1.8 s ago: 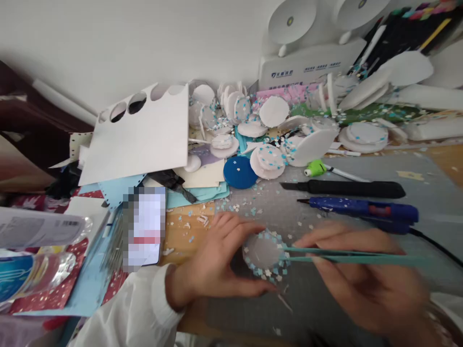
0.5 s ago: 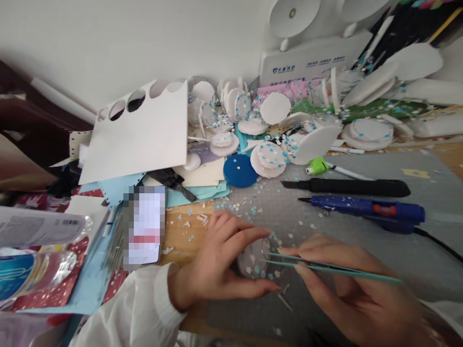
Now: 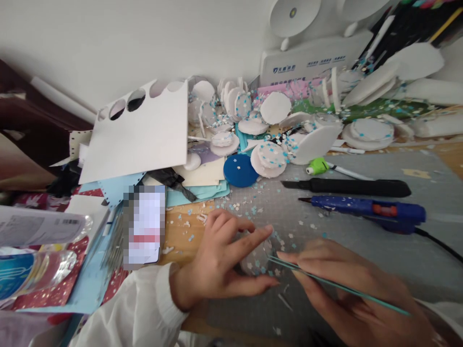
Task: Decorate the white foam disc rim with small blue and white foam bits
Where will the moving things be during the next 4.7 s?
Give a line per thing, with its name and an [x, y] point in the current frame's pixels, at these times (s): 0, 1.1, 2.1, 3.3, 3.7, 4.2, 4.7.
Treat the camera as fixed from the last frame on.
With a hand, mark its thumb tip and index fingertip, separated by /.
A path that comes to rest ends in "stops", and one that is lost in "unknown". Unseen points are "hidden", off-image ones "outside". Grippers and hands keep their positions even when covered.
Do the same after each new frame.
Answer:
white foam disc decorated with blue and white bits: [257, 257] [267, 257] [267, 257] [260, 248] [272, 256] [271, 259] [276, 279]
teal tweezers: [337, 285] [328, 292] [334, 285] [335, 228] [307, 246] stops
left hand: [280, 287]/[276, 231] [168, 228]/[142, 199] [188, 228]/[171, 201] [255, 263]/[247, 251] [260, 289]/[250, 249] [263, 258]/[258, 253] [261, 303]/[264, 224]
right hand: [303, 272]/[284, 264] [301, 276]/[286, 278] [307, 276]/[299, 276] [317, 219]/[306, 225] [280, 270]/[273, 245] [285, 262]/[271, 236] [304, 264]/[284, 257]

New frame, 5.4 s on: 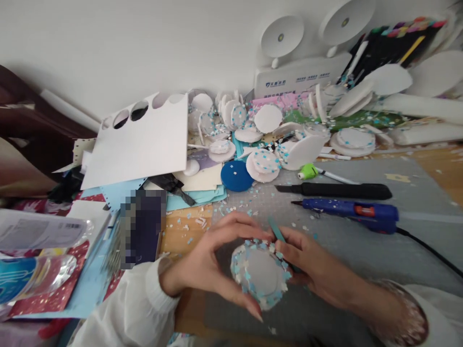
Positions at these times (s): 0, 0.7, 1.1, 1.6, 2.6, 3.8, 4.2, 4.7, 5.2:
white foam disc decorated with blue and white bits: [260, 273] [250, 245] [250, 245] [251, 249] [253, 258] [251, 260] [251, 261] [250, 262] [253, 259]
teal tweezers: [279, 236] [304, 281] [300, 257] [296, 259] [297, 273] [290, 285] [293, 300] [307, 294] [300, 294]
left hand: [263, 340]/[275, 242] [269, 276]/[254, 224] [269, 264]/[255, 226] [273, 279]/[256, 230] [273, 297]/[269, 235] [271, 313]/[272, 247] [268, 303]/[269, 253] [265, 325]/[268, 245] [256, 329]/[262, 229]
right hand: [269, 247]/[269, 252] [276, 273]/[275, 266] [269, 251]/[274, 255] [273, 253]/[267, 255] [286, 260]/[265, 256] [282, 270]/[261, 267] [287, 276]/[260, 272] [286, 273]/[266, 266] [284, 278]/[267, 267]

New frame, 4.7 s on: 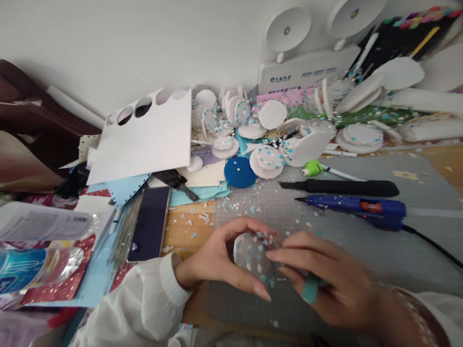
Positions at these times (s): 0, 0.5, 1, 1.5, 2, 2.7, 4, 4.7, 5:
white foam disc decorated with blue and white bits: [254, 255] [257, 253] [252, 242] [253, 240] [244, 231] [249, 234] [259, 225] stops
teal tweezers: [311, 287] [304, 286] [302, 284] [333, 293] [337, 278] [341, 263] [331, 285] [328, 280] [331, 280]
left hand: [269, 316]/[272, 239] [260, 319]/[266, 223] [263, 290]/[255, 216] [260, 284]/[258, 215] [251, 278]/[248, 206] [249, 263]/[246, 212] [261, 257]/[265, 244] [259, 246]/[261, 246] [248, 230]/[254, 233]
right hand: [289, 266]/[270, 259] [288, 272]/[271, 260] [287, 266]/[273, 263] [301, 261]/[282, 246] unknown

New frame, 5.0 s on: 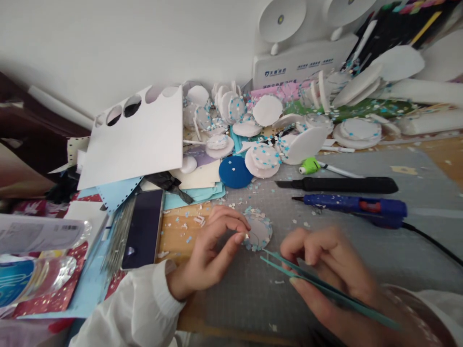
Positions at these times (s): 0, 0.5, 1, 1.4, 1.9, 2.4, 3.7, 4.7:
teal tweezers: [329, 289] [323, 288] [325, 291] [330, 273] [325, 263] [330, 271] [288, 312] [230, 285]
left hand: [243, 236]/[249, 239] [253, 248]/[257, 248] [255, 250]/[259, 251] [261, 252]/[250, 237] [249, 246]/[259, 236] [262, 250]/[256, 234] [255, 267]/[257, 295] [236, 256]/[223, 277]
right hand: [295, 272]/[312, 269] [292, 274]/[301, 266] [294, 275]/[302, 272] [300, 253]/[313, 252] [296, 242]/[307, 240] [301, 251]/[315, 255] [300, 284]/[289, 296] unknown

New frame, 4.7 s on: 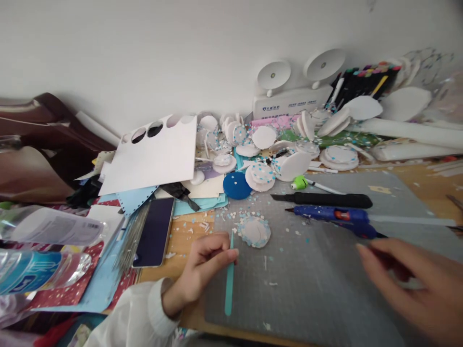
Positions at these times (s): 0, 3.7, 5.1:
white foam disc decorated with blue and white bits: [255, 230] [255, 230] [251, 243]
teal tweezers: [230, 274] [254, 280] [305, 226]
left hand: [236, 250]/[224, 269] [256, 250]/[259, 267] [260, 262]/[253, 228]

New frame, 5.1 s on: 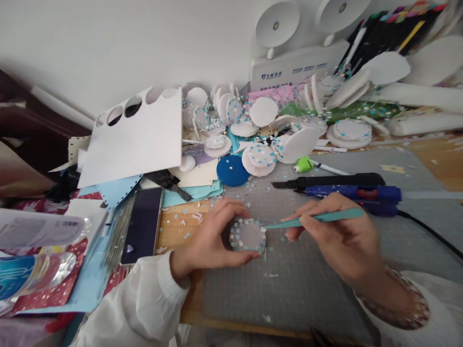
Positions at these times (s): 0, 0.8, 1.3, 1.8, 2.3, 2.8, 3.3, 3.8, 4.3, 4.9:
white foam disc decorated with blue and white bits: [248, 236] [250, 237] [250, 237] [250, 236] [250, 236] [250, 234] [251, 233] [251, 233] [249, 239] [252, 249]
teal tweezers: [314, 219] [313, 231] [321, 238] [305, 228] [299, 224] [300, 224] [296, 224] [296, 220] [300, 229] [294, 263]
left hand: [259, 257]/[251, 220] [261, 270]/[249, 221] [260, 271]/[247, 221] [258, 272]/[245, 221] [258, 271]/[244, 220] [257, 269]/[242, 216] [258, 268]/[249, 216] [259, 263]/[253, 216] [264, 274]/[262, 225] [264, 280]/[266, 234]
right hand: [302, 218]/[304, 223] [297, 232]/[300, 236] [301, 238]/[306, 237] [293, 226]/[297, 231] [292, 223]/[295, 225] [294, 223]/[298, 223] [293, 223]/[296, 225] [291, 220]/[293, 219] [286, 233]/[285, 233] [289, 259]/[274, 261]

